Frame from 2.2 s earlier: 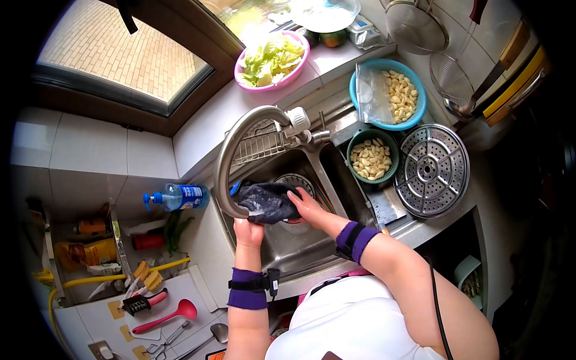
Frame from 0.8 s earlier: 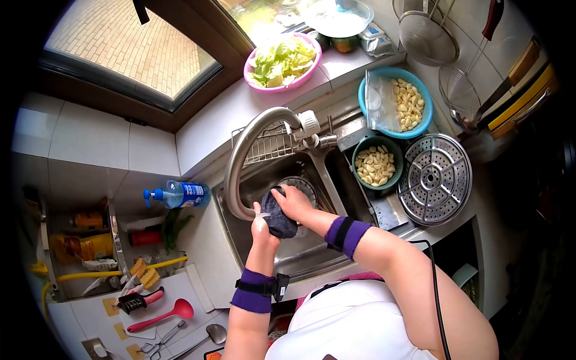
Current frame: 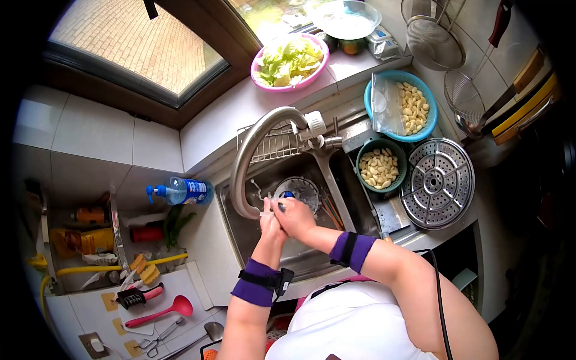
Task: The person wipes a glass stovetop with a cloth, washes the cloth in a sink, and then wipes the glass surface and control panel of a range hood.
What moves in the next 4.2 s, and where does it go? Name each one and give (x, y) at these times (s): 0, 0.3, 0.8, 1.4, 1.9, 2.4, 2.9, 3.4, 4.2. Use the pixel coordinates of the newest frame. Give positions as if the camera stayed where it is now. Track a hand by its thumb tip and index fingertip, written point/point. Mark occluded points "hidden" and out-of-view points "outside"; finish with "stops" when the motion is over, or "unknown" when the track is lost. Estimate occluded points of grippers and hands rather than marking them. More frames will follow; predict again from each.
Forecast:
blue and gray cleaning cloth: (282, 207) (280, 211) (281, 195) (284, 215) (284, 206) (287, 205) (298, 197) (291, 190) (281, 210)
left hand: (263, 198)/(277, 197) (260, 200)/(277, 198) (263, 199)/(277, 200) (261, 220)/(252, 197) (251, 205)/(257, 205) (267, 208)/(266, 193) (279, 200)/(282, 196) (266, 198)/(275, 198) (272, 196)/(281, 196)
right hand: (272, 204)/(277, 206) (271, 200)/(276, 203) (273, 229)/(273, 223) (305, 204)/(310, 188) (305, 187)/(300, 187) (302, 208)/(294, 183) (304, 167)/(300, 179) (297, 172)/(302, 170) (278, 203)/(284, 201)

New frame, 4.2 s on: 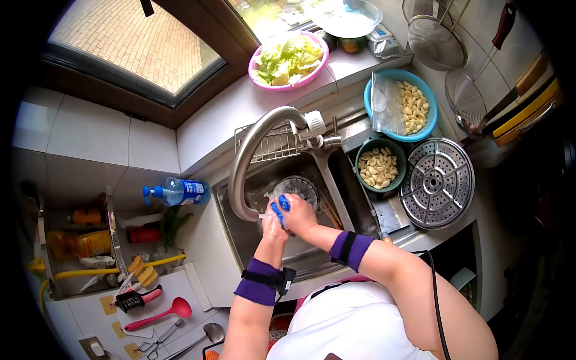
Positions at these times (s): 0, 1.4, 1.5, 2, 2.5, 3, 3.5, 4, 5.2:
blue and gray cleaning cloth: (280, 211) (281, 218) (280, 219) (283, 203) (287, 207) (272, 214) (267, 212) (269, 210) (282, 212)
left hand: (270, 197)/(280, 197) (269, 209)/(275, 206) (265, 210)/(270, 208) (261, 207)/(267, 207) (261, 203)/(268, 198) (247, 207)/(259, 198) (243, 208)/(261, 197) (236, 207)/(254, 195) (271, 194)/(278, 202)
right hand: (277, 204)/(283, 202) (287, 215)/(288, 191) (290, 216)/(289, 199) (299, 192)/(298, 186) (303, 181)/(303, 178) (283, 210)/(279, 195) (290, 207)/(292, 199) (299, 187)/(293, 186) (276, 206)/(283, 210)

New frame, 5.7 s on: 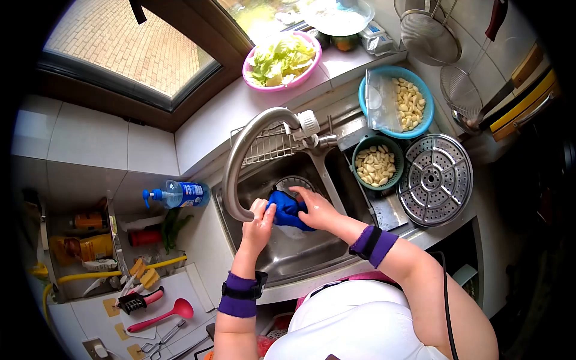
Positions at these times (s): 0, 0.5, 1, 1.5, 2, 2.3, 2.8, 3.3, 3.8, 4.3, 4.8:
blue and gray cleaning cloth: (287, 210) (280, 223) (289, 207) (268, 218) (267, 208) (276, 206) (277, 210) (281, 214) (269, 207) (277, 220) (273, 219)
left hand: (274, 206)/(270, 207) (268, 216)/(264, 214) (255, 208)/(271, 207) (243, 204)/(268, 201) (252, 207)/(274, 200) (266, 202)/(272, 199) (268, 204)/(276, 200) (251, 199)/(267, 197) (257, 201)/(270, 200) (238, 202)/(251, 206) (248, 212)/(258, 207)
right hand: (303, 210)/(294, 190) (292, 214)/(292, 205) (274, 236)/(269, 219) (295, 208)/(292, 189) (264, 223)/(273, 213) (271, 204)/(278, 205) (270, 206)/(274, 208) (289, 192)/(293, 200) (276, 218)/(276, 207) (292, 219)/(284, 187) (291, 200)/(284, 196)

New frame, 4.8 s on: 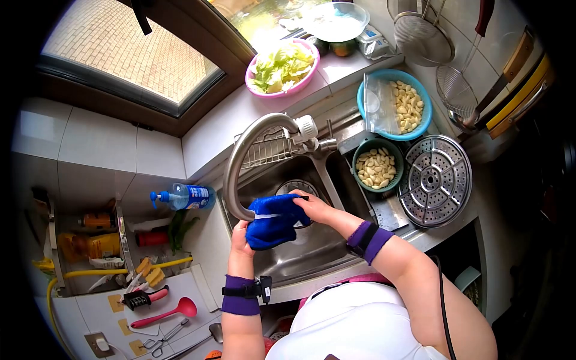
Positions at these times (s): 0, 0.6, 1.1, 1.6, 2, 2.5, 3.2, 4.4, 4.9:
blue and gray cleaning cloth: (275, 220) (275, 211) (280, 216) (282, 207) (287, 210) (277, 212) (273, 209) (284, 213) (285, 224)
left hand: (250, 213)/(261, 208) (263, 216)/(271, 212) (272, 200)/(278, 203) (259, 211)/(276, 208) (259, 205)/(276, 207) (255, 214)/(266, 201) (267, 216)/(258, 200) (271, 204)/(285, 200) (275, 205)/(286, 202)
right hand: (292, 202)/(285, 198) (263, 232)/(269, 225) (274, 204)/(280, 207) (272, 199)/(281, 193) (286, 250)/(271, 232) (289, 218)/(295, 207) (288, 208)/(288, 195) (280, 206)/(283, 201) (274, 208)/(278, 207)

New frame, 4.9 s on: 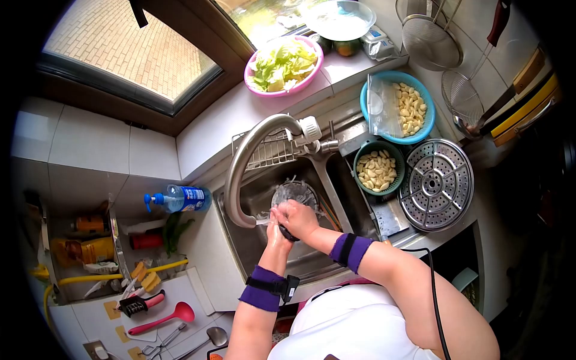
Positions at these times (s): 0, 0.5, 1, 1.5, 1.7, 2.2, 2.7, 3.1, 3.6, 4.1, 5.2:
blue and gray cleaning cloth: (284, 228) (281, 219) (278, 218) (282, 210) (279, 212) (282, 219) (281, 225) (274, 225) (275, 221) hidden (347, 278)
left hand: (273, 208)/(285, 205) (264, 216)/(272, 213) (279, 228)/(273, 216) (275, 221)/(270, 207) (271, 223)/(266, 205) (272, 215)/(277, 206) (259, 210)/(288, 206) (266, 196)/(266, 208) (279, 191)/(279, 204) (286, 212)/(288, 221) (337, 276)/(333, 266)
right hand: (274, 212)/(278, 211) (280, 195)/(287, 204) (277, 201)/(274, 201) (320, 147)/(334, 123) (316, 148)/(329, 122) (277, 219)/(278, 211) (273, 224)/(270, 228) (268, 229)/(275, 236) (267, 226)/(272, 229) (287, 248)/(291, 248) (342, 294)/(353, 264)

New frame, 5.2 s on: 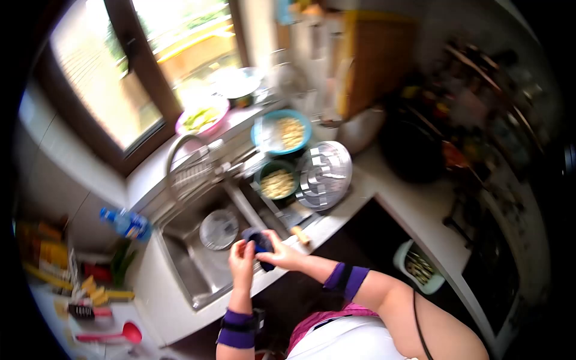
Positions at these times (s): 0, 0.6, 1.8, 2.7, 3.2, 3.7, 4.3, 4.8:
blue and gray cleaning cloth: (259, 246) (488, 261) (523, 266) hidden hidden hidden hidden hidden
left hand: (250, 244)/(247, 242) (485, 245)/(486, 243) (514, 249)/(512, 250) (530, 273)/(528, 273) (526, 276)/(524, 277) unknown
right hand: (257, 257)/(260, 233) (495, 260)/(492, 251) (537, 269)/(535, 260) unknown

